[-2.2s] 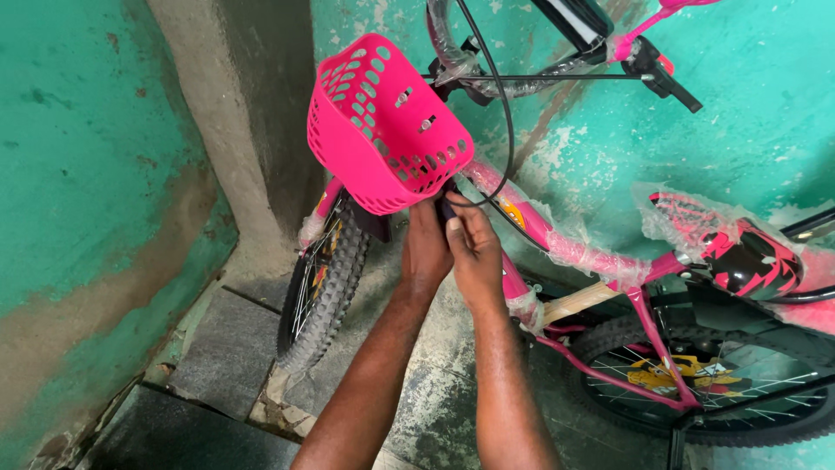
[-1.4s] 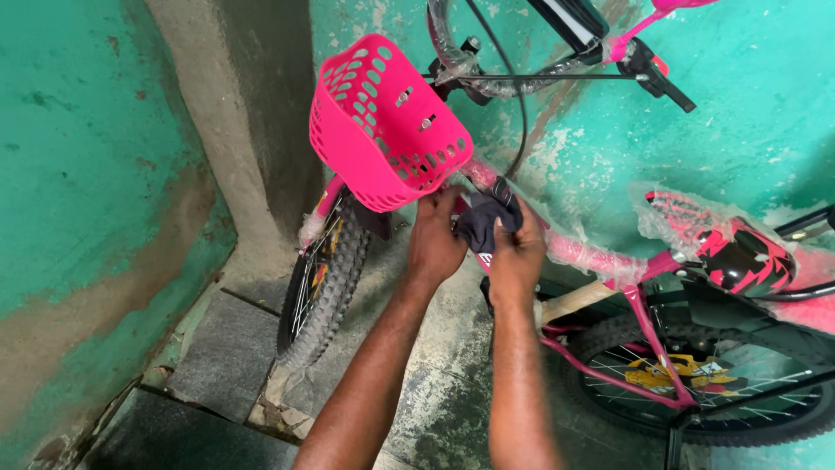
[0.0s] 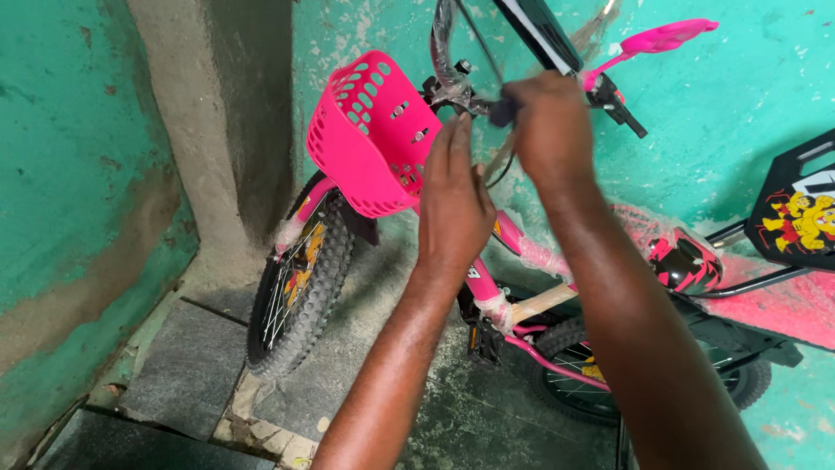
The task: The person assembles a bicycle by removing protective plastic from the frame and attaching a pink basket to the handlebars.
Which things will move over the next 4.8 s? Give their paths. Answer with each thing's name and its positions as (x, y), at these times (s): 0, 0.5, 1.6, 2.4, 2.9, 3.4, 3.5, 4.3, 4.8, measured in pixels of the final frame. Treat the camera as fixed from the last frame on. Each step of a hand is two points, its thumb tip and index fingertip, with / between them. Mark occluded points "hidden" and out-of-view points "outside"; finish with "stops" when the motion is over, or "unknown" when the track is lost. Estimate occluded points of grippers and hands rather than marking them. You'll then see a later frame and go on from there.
dark navy cloth: (506, 110) (530, 51) (413, 78) (443, 118) (442, 128) (316, 114) (350, 110) (323, 126) (381, 170)
pink plastic bicycle basket: (376, 136) (379, 130) (380, 130) (386, 135) (367, 132) (381, 130) (394, 127) (390, 140) (385, 134)
left hand: (470, 175)/(461, 113) (435, 186)/(433, 184) (441, 194)/(440, 197) (442, 199)/(440, 199) (441, 172)/(432, 119) (325, 136)/(310, 97) (356, 132)/(340, 97) (318, 132)/(310, 106) (371, 178)/(357, 164)
right hand: (525, 105)/(507, 87) (545, 76)/(530, 45) (428, 109)/(418, 104) (461, 134)/(455, 118) (445, 129)/(436, 130) (376, 190)/(381, 152) (396, 186)/(390, 142) (389, 202)/(395, 184) (393, 163)/(395, 160)

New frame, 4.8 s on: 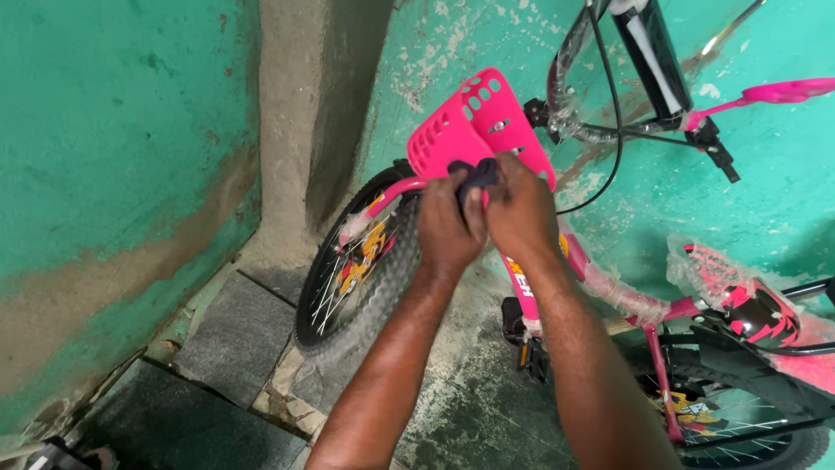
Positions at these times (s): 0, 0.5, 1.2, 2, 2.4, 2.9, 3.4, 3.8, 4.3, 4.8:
dark navy cloth: (475, 178) (404, 177) (543, 145) (461, 94) (443, 138) (442, 134) (441, 131) (443, 132) stops
pink plastic bicycle basket: (480, 144) (475, 149) (475, 148) (474, 138) (472, 139) (477, 141) (498, 146) (491, 138) (484, 141) (484, 137)
left hand: (465, 183)/(452, 169) (419, 180)/(408, 184) (510, 179)/(501, 141) (481, 183)/(482, 168) (480, 186)/(482, 172) (485, 192)/(484, 181) (495, 193)/(492, 184) (494, 191)/(491, 182) (494, 186)/(497, 177) (487, 181)/(491, 172)
right hand: (491, 172)/(490, 170) (482, 173)/(483, 172) (539, 155)/(536, 163) (456, 112)/(457, 109) (442, 144)/(429, 149) (450, 169)/(440, 174) (445, 139)/(436, 120) (448, 164)/(443, 172) (458, 189)/(453, 189) (452, 168)/(448, 166)

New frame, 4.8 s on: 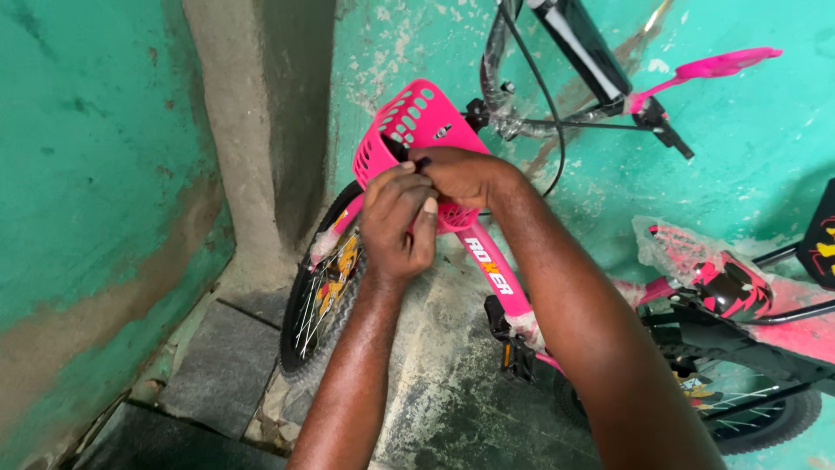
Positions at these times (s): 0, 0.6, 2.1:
dark navy cloth: (399, 150) (499, 180) hidden
left hand: (432, 197)/(434, 188) (445, 199)/(446, 189) (446, 201)/(453, 180)
right hand: (408, 182)/(403, 180) (503, 181)/(508, 168) (452, 228)/(446, 208)

